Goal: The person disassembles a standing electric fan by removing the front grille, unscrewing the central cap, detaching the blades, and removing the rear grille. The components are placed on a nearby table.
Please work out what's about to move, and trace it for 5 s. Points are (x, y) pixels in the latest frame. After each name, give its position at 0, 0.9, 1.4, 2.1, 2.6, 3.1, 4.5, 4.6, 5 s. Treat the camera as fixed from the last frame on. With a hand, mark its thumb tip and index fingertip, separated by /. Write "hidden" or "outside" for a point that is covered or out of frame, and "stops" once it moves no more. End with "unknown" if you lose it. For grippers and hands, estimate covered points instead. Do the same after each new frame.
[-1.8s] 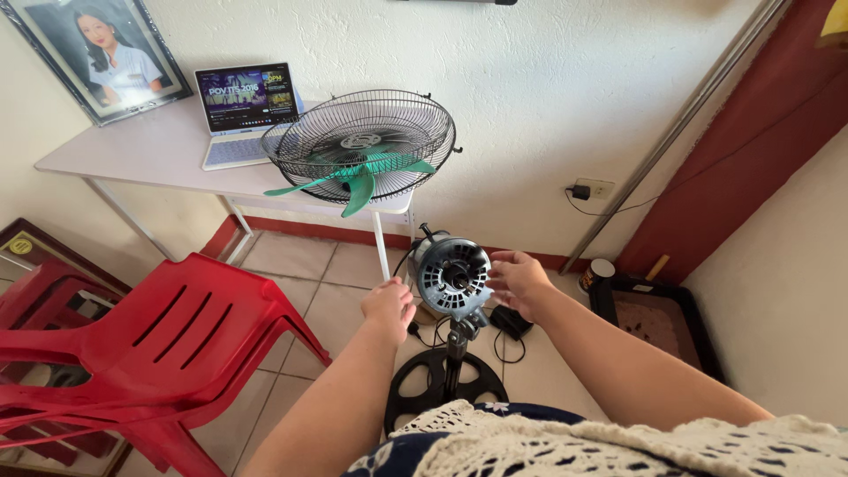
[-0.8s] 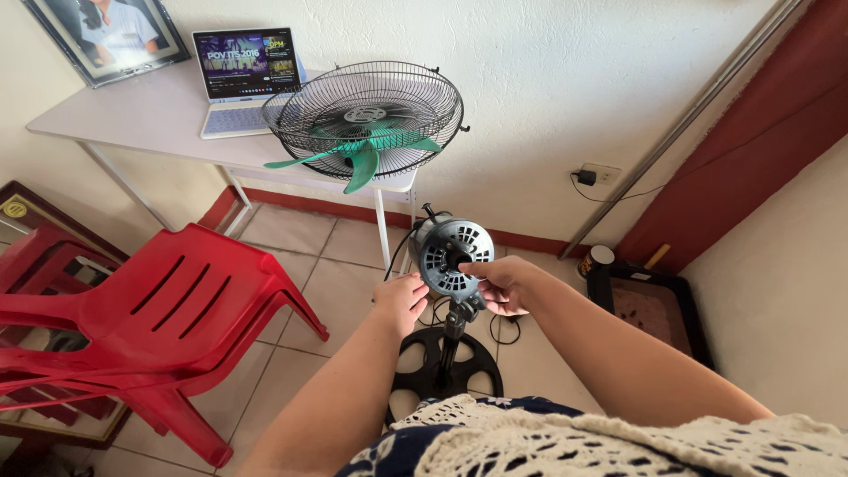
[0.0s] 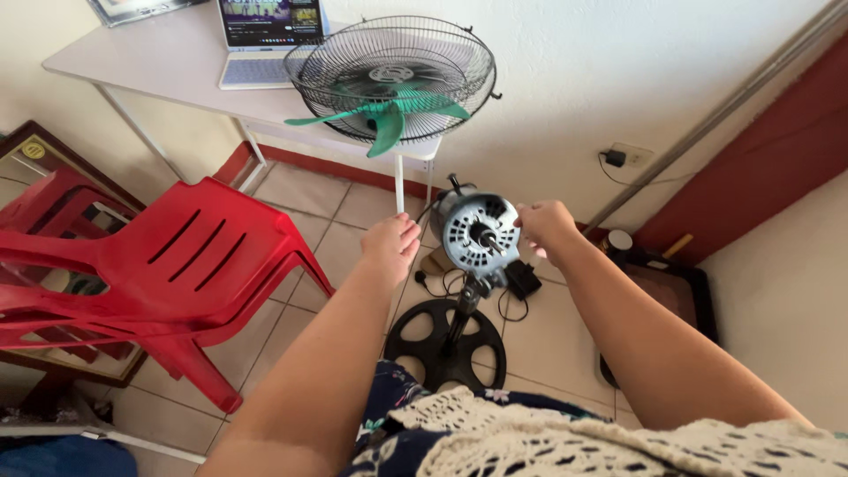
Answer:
black wire rear fan grille with open hub: (391, 74) (386, 76) (385, 16) (444, 59) (475, 197) (483, 245) (465, 244) (464, 240) (471, 235)
left hand: (401, 218)/(405, 216) (343, 105)/(342, 125) (333, 102)/(322, 86) (306, 160)/(297, 121) (322, 234)/(332, 238) (325, 273)/(350, 278) (349, 311)/(349, 307) (350, 310)/(349, 306) (353, 301)/(356, 299)
right hand: (518, 210)/(517, 227) (455, 136)/(457, 147) (457, 129)/(466, 124) (611, 94)/(602, 85) (632, 224)/(627, 214) (651, 236)/(648, 228) (597, 215)/(586, 207) stops

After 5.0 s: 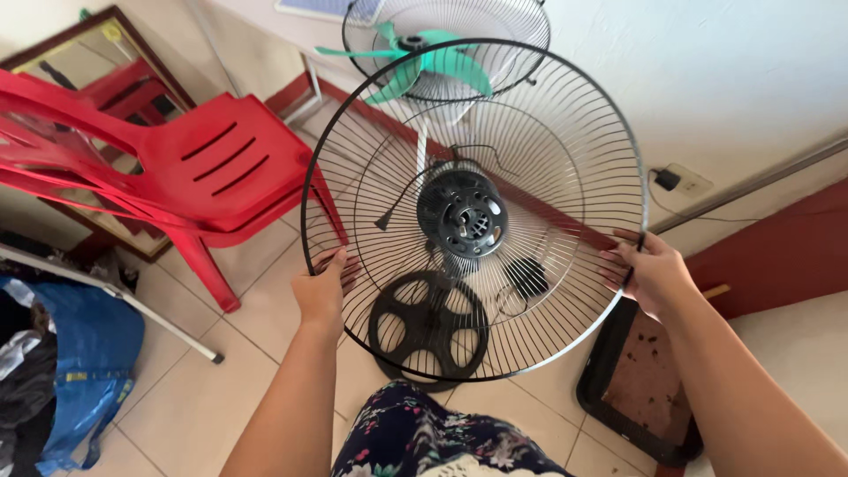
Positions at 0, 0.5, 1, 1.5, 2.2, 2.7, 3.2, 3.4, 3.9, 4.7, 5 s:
left hand: (342, 249)/(346, 248) (346, 248)/(350, 250) (347, 250)/(349, 250) (349, 252)/(352, 252) (347, 251)/(349, 253) (344, 254)/(346, 255) (346, 251)/(349, 252) (345, 252)/(348, 254) (346, 253)/(349, 254) (351, 268)/(356, 269) (350, 264)/(355, 265)
right hand: (622, 240)/(613, 230) (629, 239)/(622, 230) (626, 235)/(620, 227) (622, 238)/(615, 228) (615, 240)/(607, 232) (612, 240)/(609, 231) (519, 224)/(525, 231) (476, 222)/(475, 245) (475, 203)/(491, 211) stops

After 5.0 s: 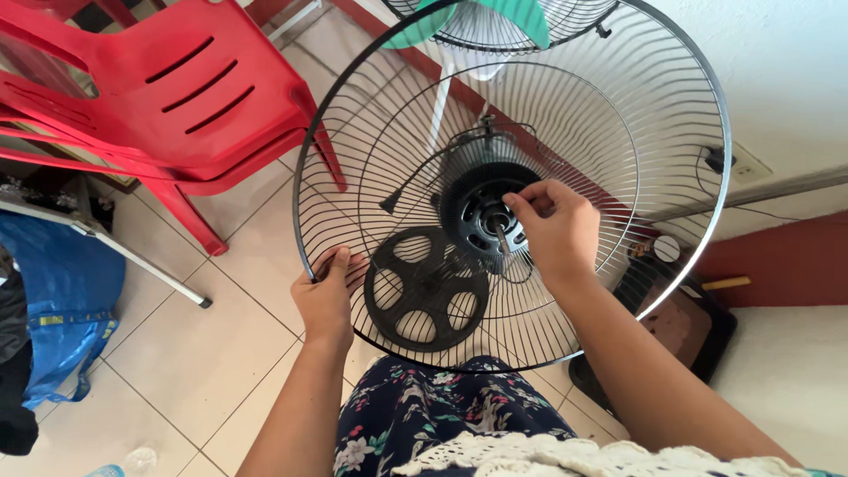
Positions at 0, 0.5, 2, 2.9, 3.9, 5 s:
left hand: (341, 248)/(347, 248) (341, 246)/(346, 245) (484, 235)/(476, 217) (466, 238)/(463, 219) (407, 197)/(415, 184) outside
right hand: (507, 197)/(522, 199) (502, 195)/(516, 199) (494, 221)/(516, 204) (494, 251)/(493, 275) (533, 208)/(521, 218) outside

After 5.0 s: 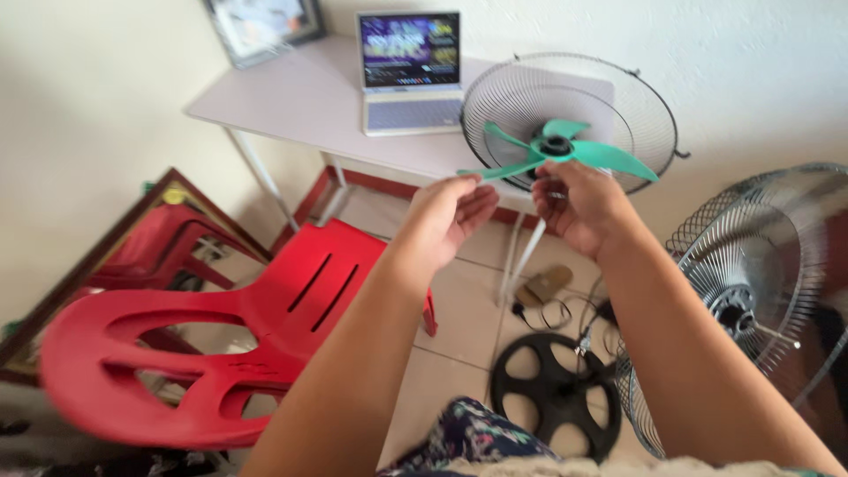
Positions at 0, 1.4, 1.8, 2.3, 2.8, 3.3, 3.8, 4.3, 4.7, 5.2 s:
black plastic locking ring nut: (553, 146) (556, 163) (551, 126) (588, 210) (810, 385) outside (816, 358) (782, 355) (770, 359) (738, 323)
left hand: (469, 183)/(478, 180) (548, 160)/(543, 159) (536, 118)/(538, 119) (557, 192)/(558, 197) (778, 336)/(783, 330) outside (791, 355)/(778, 350) (779, 363)/(747, 344) (768, 365)/(740, 341) (731, 336)/(710, 318)
right hand: (552, 166)/(547, 176) (560, 160)/(568, 157) (571, 121)/(566, 119) (631, 226)/(619, 204) outside/(834, 362) outside outside/(829, 332) (810, 347)/(779, 331) (795, 353)/(765, 332) (770, 329)/(746, 310)

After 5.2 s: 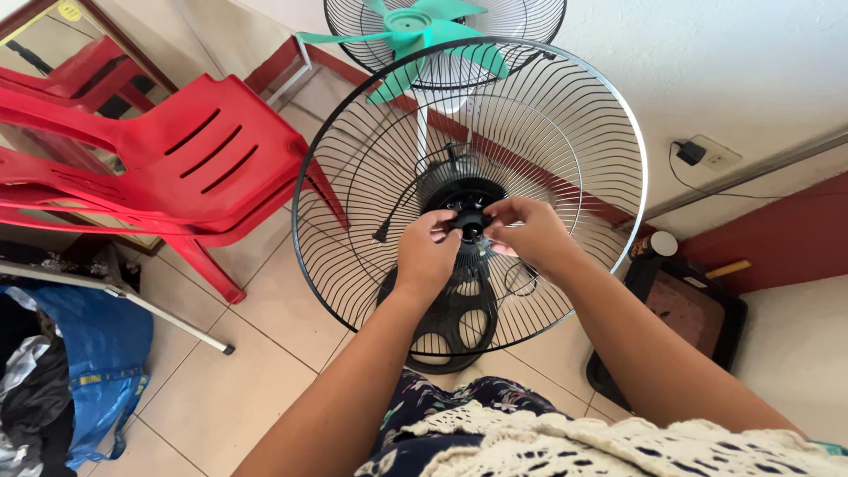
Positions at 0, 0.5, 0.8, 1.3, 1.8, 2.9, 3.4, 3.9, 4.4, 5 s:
left hand: (459, 232)/(454, 215) (460, 234)/(454, 215) (461, 237)/(455, 215) (461, 234)/(453, 214) (459, 227)/(452, 213) (454, 220)/(450, 214) (452, 227)/(442, 213) (460, 214)/(458, 206) (453, 214)/(456, 204) (441, 214)/(437, 201)
right hand: (492, 233)/(487, 216) (491, 233)/(487, 217) (491, 231)/(488, 216) (490, 234)/(489, 215) (492, 231)/(490, 214) (490, 229)/(491, 218) (490, 237)/(494, 221) (484, 241)/(483, 237) (497, 231)/(490, 222) (502, 229)/(491, 209)

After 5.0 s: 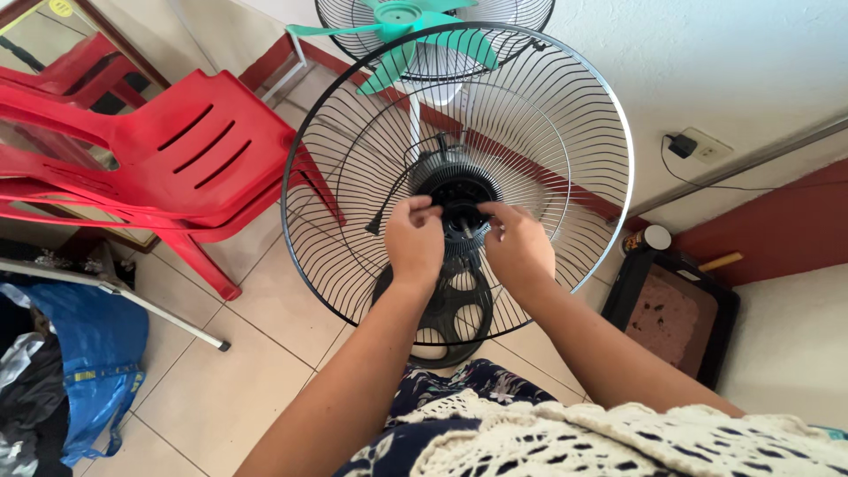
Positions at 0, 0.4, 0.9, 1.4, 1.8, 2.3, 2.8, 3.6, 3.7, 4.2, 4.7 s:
left hand: (432, 216)/(429, 203) (433, 225)/(432, 208) (430, 213)/(430, 200) (430, 236)/(424, 221) (438, 213)/(436, 193) (429, 232)/(420, 218) (431, 223)/(423, 205) (428, 223)/(418, 205) (431, 241)/(419, 226) (428, 224)/(413, 204) (437, 252)/(436, 242)
right hand: (494, 231)/(482, 212) (489, 242)/(483, 234) (477, 258)/(465, 249) (489, 240)/(478, 219) (478, 261)/(467, 246) (491, 230)/(465, 202) (489, 235)/(477, 217) (496, 225)/(479, 209) (492, 232)/(468, 199) (487, 246)/(470, 228) (485, 224)/(445, 194)

